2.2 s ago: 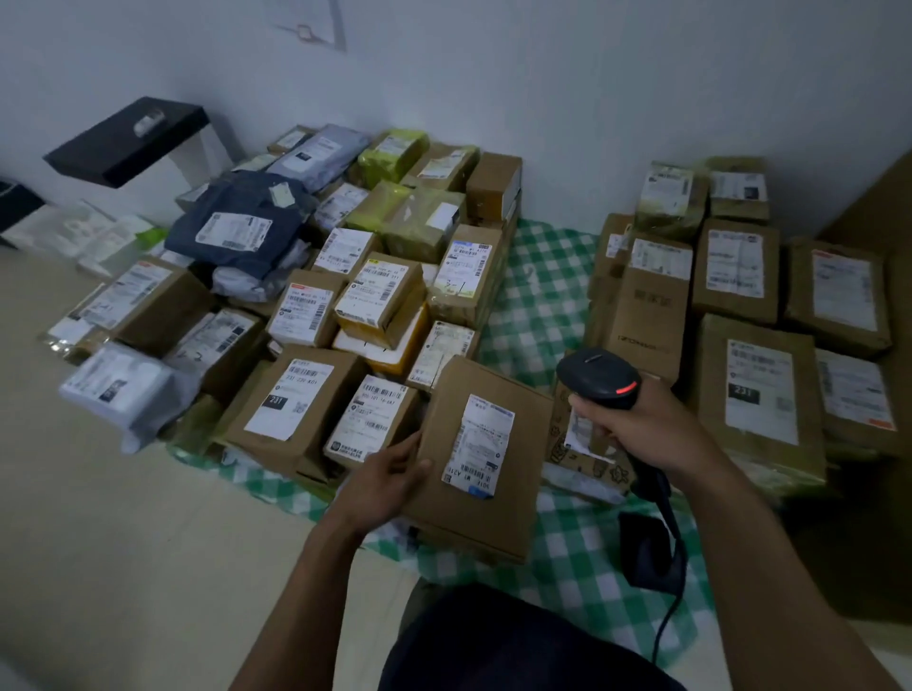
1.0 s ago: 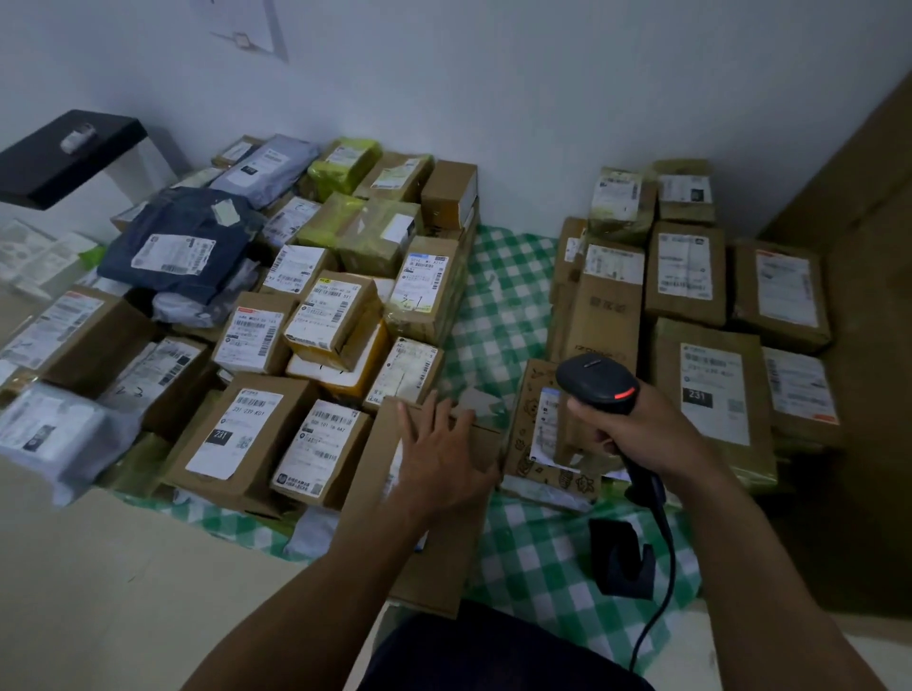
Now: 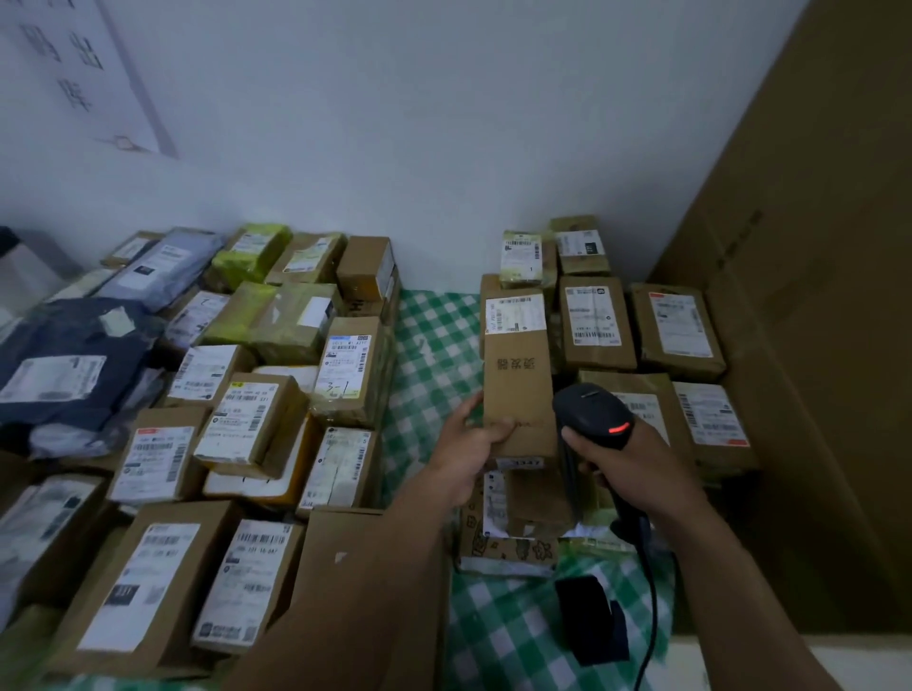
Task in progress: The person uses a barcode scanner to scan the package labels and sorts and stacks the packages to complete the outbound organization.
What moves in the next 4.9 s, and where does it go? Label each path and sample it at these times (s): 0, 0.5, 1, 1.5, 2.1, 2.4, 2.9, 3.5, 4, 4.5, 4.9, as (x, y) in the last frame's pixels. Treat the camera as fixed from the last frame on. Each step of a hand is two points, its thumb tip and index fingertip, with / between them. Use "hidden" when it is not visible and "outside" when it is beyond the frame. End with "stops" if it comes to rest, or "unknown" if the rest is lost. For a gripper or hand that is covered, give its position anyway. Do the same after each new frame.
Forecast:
black barcode scanner: (597, 422) (576, 412) (588, 383) (571, 392) (565, 394) (556, 406) (547, 410) (550, 408) (571, 406) (606, 421) (607, 430)
long box with printed Chinese characters: (519, 378) (521, 364) (459, 385) (444, 391) (426, 372) (438, 393) (432, 427) (419, 430) (409, 428) (409, 440) (409, 440)
long cardboard box marked 2-2: (539, 502) (539, 502) (539, 502) (539, 502) (539, 502) (539, 502) (539, 502) (539, 502) (539, 502) (543, 438) (547, 449)
left hand: (517, 422)/(490, 394) (498, 393)/(484, 345) (424, 394)/(438, 346) (407, 397)/(421, 349) (406, 398)/(394, 348) (432, 420)/(422, 377) (436, 466)/(437, 405) (432, 476)/(424, 419) (440, 466)/(432, 431) (550, 460)/(528, 436) (551, 479)/(525, 451)
right hand: (564, 431)/(572, 409) (545, 428)/(551, 391) (552, 406)/(563, 372) (535, 420)/(547, 380) (531, 414)/(536, 381) (527, 428)/(531, 405) (520, 426)/(525, 399) (524, 420)/(533, 411) (539, 415)/(548, 399) (574, 433)/(582, 414) (575, 440)/(584, 415)

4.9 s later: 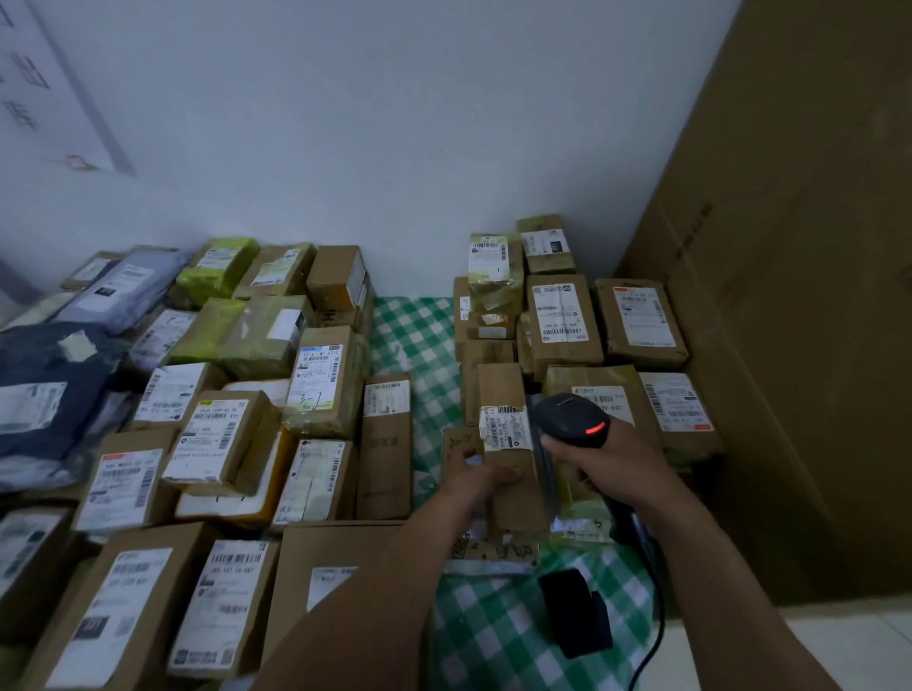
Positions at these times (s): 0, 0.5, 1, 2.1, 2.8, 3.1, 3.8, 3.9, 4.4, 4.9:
black barcode scanner: (573, 425) (553, 417) (544, 418) (511, 414) (516, 417) (508, 429) (507, 424) (511, 423) (555, 432) (571, 435)
long cardboard box marked 2-2: (509, 447) (485, 408) (486, 406) (435, 382) (401, 387) (387, 410) (384, 431) (376, 430) (372, 442) (372, 442)
doodle-patterned cardboard box: (484, 534) (484, 534) (484, 534) (484, 534) (484, 534) (484, 534) (484, 534) (484, 534) (484, 495) (495, 494)
left hand: (525, 476)/(499, 450) (501, 453)/(472, 413) (474, 389)/(465, 405) (425, 374)/(411, 356) (399, 381)/(376, 364) (396, 415)/(384, 406) (404, 447)/(376, 433) (398, 440)/(375, 436) (474, 450)/(473, 450) (479, 461)/(460, 450)
right hand: (542, 436)/(552, 411) (517, 435)/(533, 397) (509, 459)/(532, 406) (486, 450)/(501, 398) (491, 448)/(503, 402) (485, 458)/(496, 412) (485, 451)/(495, 409) (489, 451)/(499, 408) (529, 454)/(540, 419) (546, 454)/(554, 431)

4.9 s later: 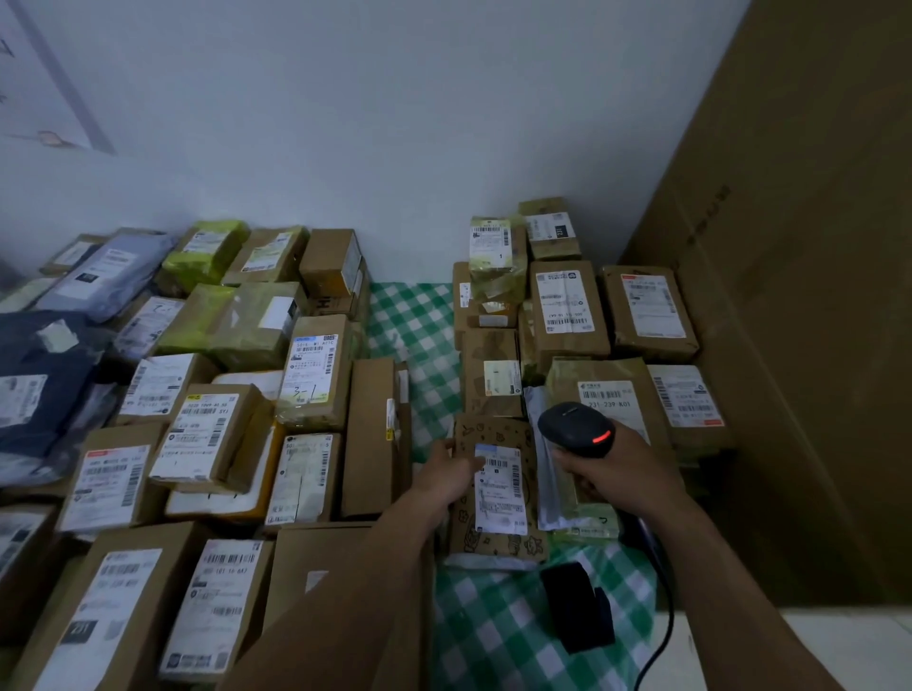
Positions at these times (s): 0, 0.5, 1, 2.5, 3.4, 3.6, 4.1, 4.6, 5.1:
black barcode scanner: (579, 433) (581, 432) (579, 429) (514, 402) (519, 380) (507, 317) (449, 243) (463, 264) (464, 269)
doodle-patterned cardboard box: (497, 492) (499, 489) (497, 484) (406, 376) (384, 357) (333, 282) (374, 247) (404, 280) (400, 297)
left hand: (481, 456)/(460, 444) (497, 466)/(443, 441) (498, 473)/(454, 440) (427, 398)/(333, 328) (391, 379)/(300, 326) (343, 306)/(243, 269) (394, 255)/(335, 219) (405, 275)/(380, 253) (438, 331)/(419, 296)
right hand: (552, 453)/(560, 428) (556, 452)/(565, 438) (564, 448)/(572, 458) (478, 425)/(483, 393) (482, 397)/(485, 374) (473, 331)/(478, 318) (420, 256)/(427, 246) (441, 275)/(449, 265) (443, 279)/(448, 268)

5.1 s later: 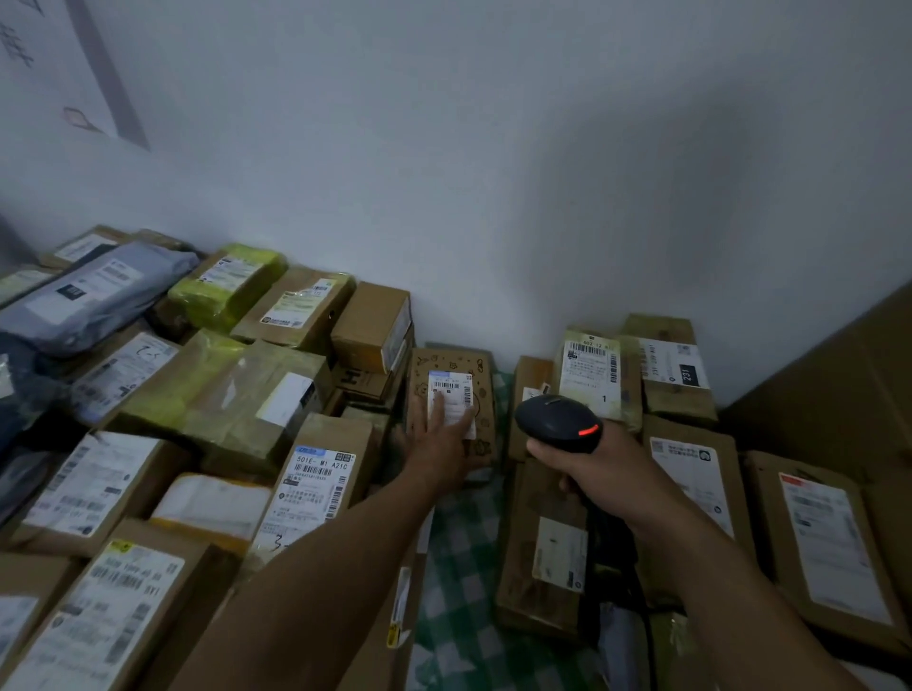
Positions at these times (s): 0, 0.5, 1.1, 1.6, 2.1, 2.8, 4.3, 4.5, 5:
black barcode scanner: (561, 429) (563, 424) (673, 431) (680, 441) (641, 483) outside (589, 419) (562, 413) (568, 410)
doodle-patterned cardboard box: (450, 406) (447, 383) (437, 409) stops
small yellow-taped box: (596, 376) (596, 376) (596, 376) (586, 394) (524, 443) (455, 464) (455, 384) (461, 381) (463, 362)
left hand: (489, 460)/(474, 402) (463, 436)/(469, 391) (582, 377)/(554, 354) (594, 431)/(575, 372) (547, 529)/(446, 384) (485, 538)/(352, 405) (447, 387)/(436, 354) (452, 375)/(449, 369) (500, 419)/(472, 365)
right hand: (529, 440)/(536, 414) (531, 435)/(540, 416) (629, 430)/(632, 419) (638, 441)/(637, 433) (586, 490)/(606, 441) outside (545, 424)/(550, 429) (522, 418)/(530, 405) (533, 413)/(539, 403)

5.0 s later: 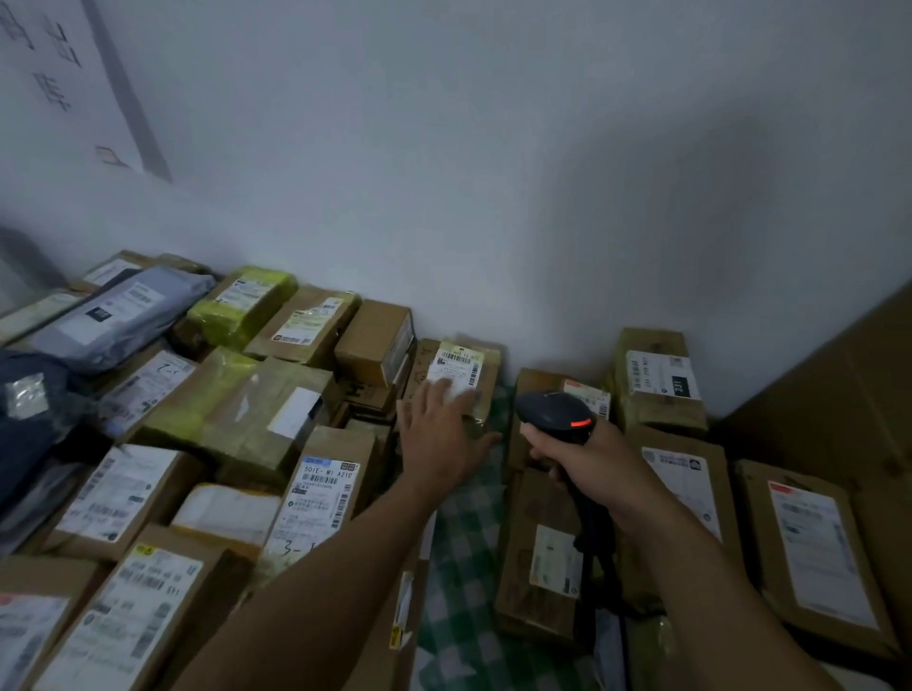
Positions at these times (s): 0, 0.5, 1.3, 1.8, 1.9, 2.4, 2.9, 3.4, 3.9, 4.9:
black barcode scanner: (559, 422) (566, 425) (600, 480) (597, 541) (608, 551) (672, 681) (689, 671) outside outside outside
small yellow-taped box: (462, 376) (443, 341) (439, 352) stops
brown taped box with wraparound label: (544, 556) (544, 556) (532, 544) (468, 520) (465, 531) (461, 593) (462, 599) (428, 492) (415, 477) (384, 588)
left hand: (498, 431)/(471, 379) (452, 385)/(453, 342) (528, 575)/(513, 543) (451, 603)/(422, 555) (427, 629)/(410, 584) outside outside/(356, 650) (371, 664)/(346, 580) (362, 633)/(335, 558) outside/(320, 658)
right hand: (525, 425)/(532, 415) (534, 429)/(542, 416) (566, 484)/(570, 478) (547, 546)/(561, 522) (554, 558)/(567, 523) outside/(623, 630) outside/(649, 628) outside outside outside

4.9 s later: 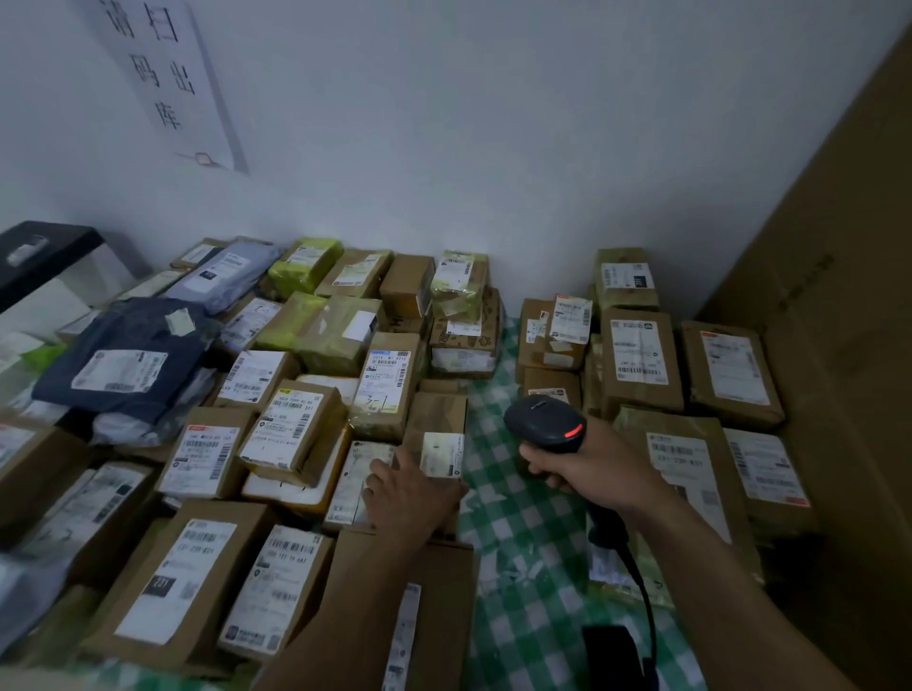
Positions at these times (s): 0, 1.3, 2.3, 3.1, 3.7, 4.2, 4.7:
black barcode scanner: (549, 429) (649, 368) (617, 385) (567, 419) (560, 404) (544, 338) (543, 340)
small box with red-marked label: (570, 325) (575, 322) (541, 378) (499, 384) (491, 377) (457, 318) hidden
left hand: (471, 478)/(401, 452) (563, 330)/(549, 324) (548, 420)/(506, 349) (495, 417)/(463, 357) (483, 406)/(450, 346) (451, 334)/(437, 303) (457, 358)/(460, 344)
right hand: (521, 447)/(524, 433) (621, 364)/(626, 364) (578, 387)/(590, 364) (527, 429)/(535, 401) (522, 414)/(530, 389) (515, 344)/(523, 327) (519, 346)/(525, 332)

